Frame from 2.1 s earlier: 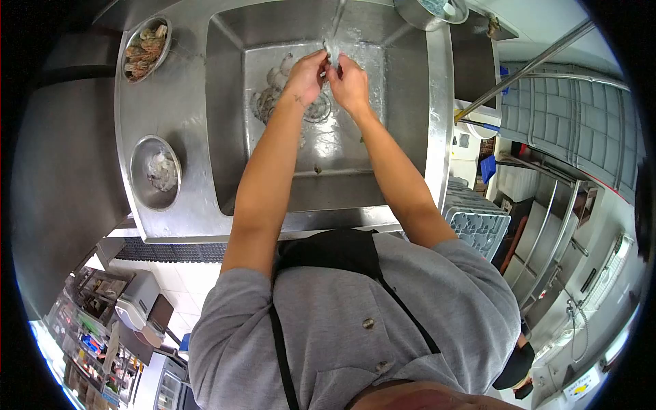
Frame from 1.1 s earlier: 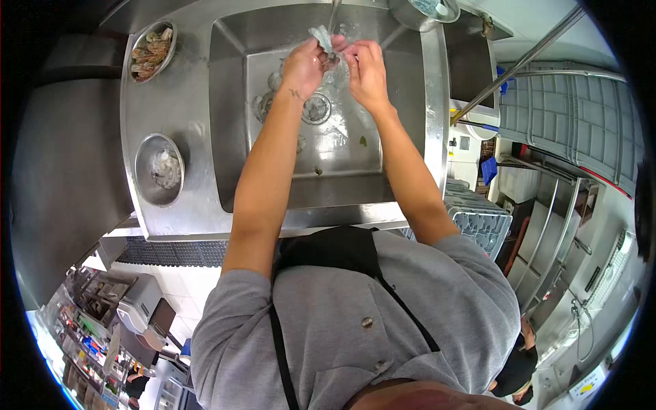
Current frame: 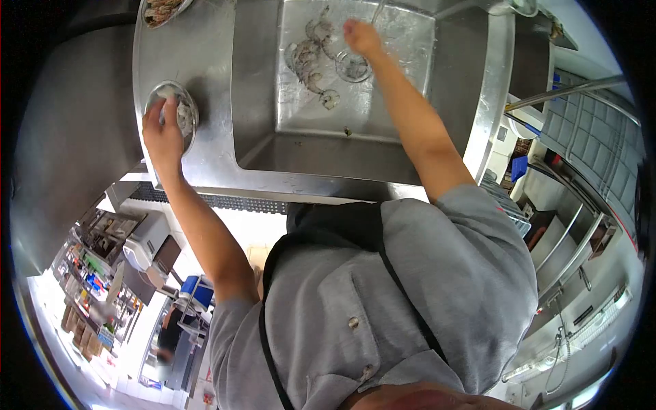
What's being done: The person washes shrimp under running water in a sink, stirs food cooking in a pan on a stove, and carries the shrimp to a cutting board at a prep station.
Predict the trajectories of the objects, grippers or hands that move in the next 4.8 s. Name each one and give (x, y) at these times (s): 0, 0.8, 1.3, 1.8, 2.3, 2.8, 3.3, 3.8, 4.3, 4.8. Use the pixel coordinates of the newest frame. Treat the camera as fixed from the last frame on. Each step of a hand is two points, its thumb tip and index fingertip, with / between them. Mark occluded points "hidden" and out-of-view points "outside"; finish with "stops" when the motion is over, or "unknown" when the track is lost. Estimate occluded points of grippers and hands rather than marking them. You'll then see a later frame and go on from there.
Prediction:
peeled raw shrimp: hidden (355, 32) outside (391, 6) outside outside (386, 9) (269, 30) (176, 118) (176, 118)
left hand: (169, 97)/(162, 99) (341, 33)/(350, 42) outside (381, 6)/(387, 7) outside outside (378, 8)/(392, 2) (242, 37)/(264, 16) (166, 129)/(157, 118) (330, 26)/(330, 20)
right hand: (347, 31)/(348, 29) (361, 26)/(350, 19) (394, 19)/(376, 5) (395, 33)/(404, 21) (392, 16)/(397, 15) (422, 37)/(424, 35) (420, 56)/(418, 40) (370, 20)/(359, 9) (342, 53)/(348, 53) (368, 18)/outside

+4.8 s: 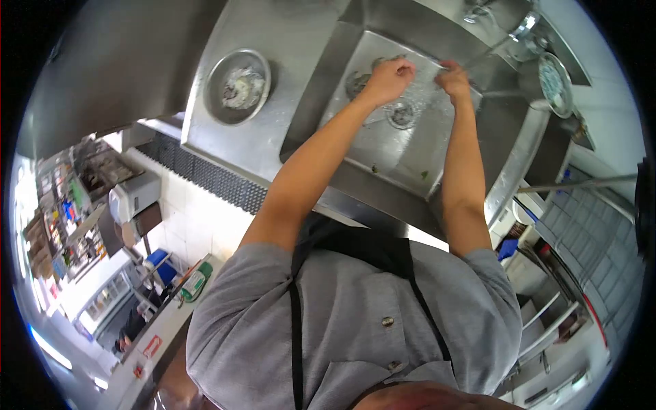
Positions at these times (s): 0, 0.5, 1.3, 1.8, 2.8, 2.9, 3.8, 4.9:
peeled raw shrimp: (442, 76) (455, 67) (465, 72) (463, 61) (319, 28) (260, 45) hidden hidden
peeled raw shrimp: hidden hidden hidden hidden hidden hidden (432, 73) (462, 74)
left hand: (411, 75)/(412, 69) (445, 62)/(457, 68) (459, 64)/(469, 68) (458, 62)/(461, 65) (318, 29)/(317, 29) (266, 49)/(258, 47) (429, 77)/(433, 64) (461, 70)/(464, 73)
right hand: (436, 79)/(443, 62) (453, 79)/(464, 61) (471, 88)/(481, 73) (470, 74)/(473, 72) (444, 85)/(439, 84) (436, 71)/(430, 71) (434, 83)/(437, 80) (473, 77)/(475, 73)

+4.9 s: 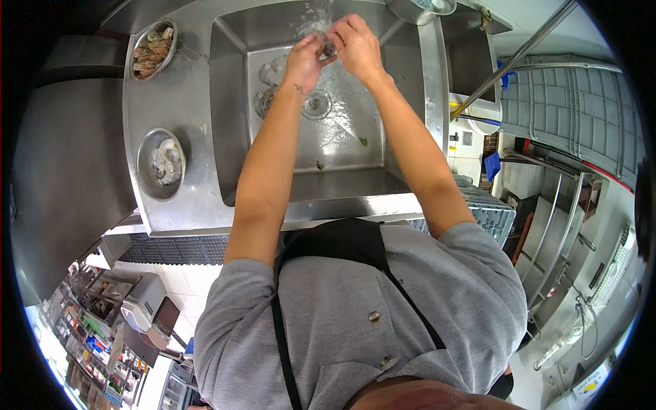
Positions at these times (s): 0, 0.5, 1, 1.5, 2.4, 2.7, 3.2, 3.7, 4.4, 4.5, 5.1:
peeled raw shrimp: (325, 39) (319, 30) (314, 30) (306, 25) (223, 47) (158, 166) hidden hidden hidden hidden hidden
peeled raw shrimp: hidden hidden hidden hidden hidden hidden (285, 120) (313, 57) (330, 45) (331, 43) (323, 30)
left hand: (322, 37)/(325, 37) (320, 34)/(325, 35) (311, 33)/(318, 32) (302, 27)/(312, 24) (215, 54)/(221, 48) (148, 173)/(139, 172) (202, 171)/(196, 163) (299, 54)/(307, 59) (318, 43)/(327, 44) (320, 41)/(327, 41) (318, 29)/(322, 33)
right hand: (332, 35)/(332, 30) (329, 33)/(331, 30) (343, 29)/(338, 31) (345, 48)/(347, 39) (326, 47)/(320, 51) (302, 82)/(305, 81) (289, 126)/(293, 124) (311, 43)/(317, 55) (329, 65)/(335, 60) (331, 62)/(339, 55) (333, 48)/(335, 45)

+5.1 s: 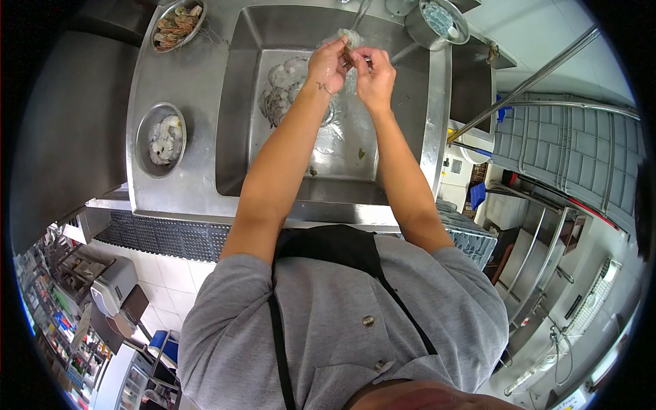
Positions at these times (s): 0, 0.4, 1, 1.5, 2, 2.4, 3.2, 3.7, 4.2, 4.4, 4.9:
peeled raw shrimp: (347, 39) (334, 35) (163, 142) hidden hidden hidden hidden hidden hidden hidden hidden
peeled raw shrimp: hidden hidden hidden hidden (335, 62) (347, 50) (351, 39) (341, 28) stops
left hand: (342, 37)/(345, 41) (329, 30)/(333, 32) (153, 143)/(147, 140) (212, 158)/(210, 151) (321, 58)/(325, 63) (338, 47)/(341, 49) (344, 41)/(350, 41) (332, 26)/(342, 27) (328, 20)/(334, 20) stops
right hand: (355, 56)/(357, 54) (360, 82)/(359, 80) (295, 83)/(293, 78) (292, 118)/(293, 114) (337, 54)/(343, 47) (342, 61)/(358, 49) (355, 48)/(349, 35) (358, 49)/(360, 39) (351, 46)/(356, 43) (349, 43)/(353, 40) (355, 41)/(355, 42)

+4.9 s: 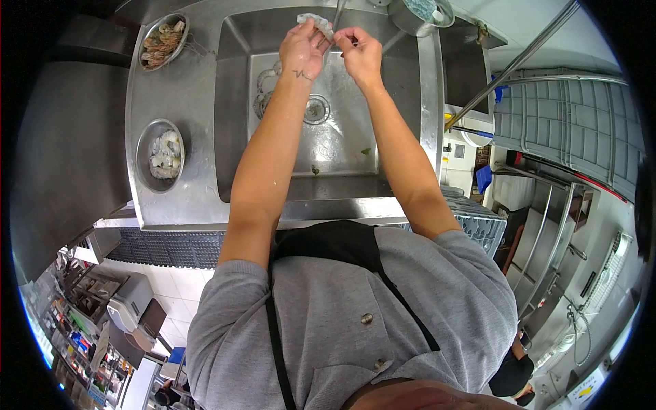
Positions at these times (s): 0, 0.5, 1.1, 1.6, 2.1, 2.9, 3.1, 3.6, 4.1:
peeled raw shrimp: (318, 24) (321, 20) (322, 24) (318, 20) (327, 31) (167, 126) (158, 150) hidden hidden
peeled raw shrimp: hidden hidden hidden hidden hidden hidden hidden (285, 98) (321, 61)
left hand: (306, 20)/(315, 20) (321, 26)/(316, 23) (311, 27)/(326, 16) (310, 25)/(322, 16) (316, 32)/(324, 22) (157, 130)/(156, 118) (151, 168)/(141, 163) (228, 153)/(223, 142) (322, 50)/(330, 55)
right hand: (337, 36)/(338, 37) (332, 29)/(333, 19) (348, 27)/(344, 19) (323, 36)/(328, 33) (333, 28)/(341, 28) (314, 57)/(312, 54) (279, 105)/(280, 101) (284, 98)/(294, 102) (326, 51)/(333, 51)

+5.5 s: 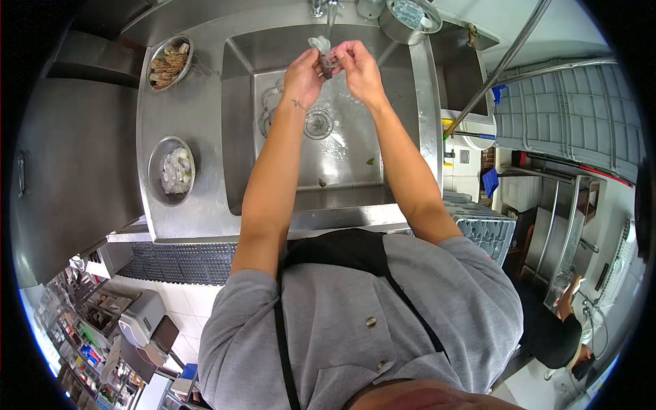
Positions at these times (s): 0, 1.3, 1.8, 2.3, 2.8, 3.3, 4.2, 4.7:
peeled raw shrimp: hidden hidden (312, 96) (329, 57) (335, 52) (327, 44) (321, 48) (309, 40)
left hand: (316, 49)/(325, 48) (160, 198)/(151, 191) (173, 166)/(170, 157) (321, 63)/(331, 67) (325, 52)/(338, 51) (320, 41)/(330, 40) (315, 45)/(323, 46) (298, 35)/(314, 34)
right hand: (337, 52)/(335, 53) (269, 117)/(267, 111) (309, 92)/(320, 84) (326, 63)/(341, 53) (336, 71)/(348, 58) (340, 45)/(336, 33) (335, 47)/(338, 45) (346, 45)/(345, 48)

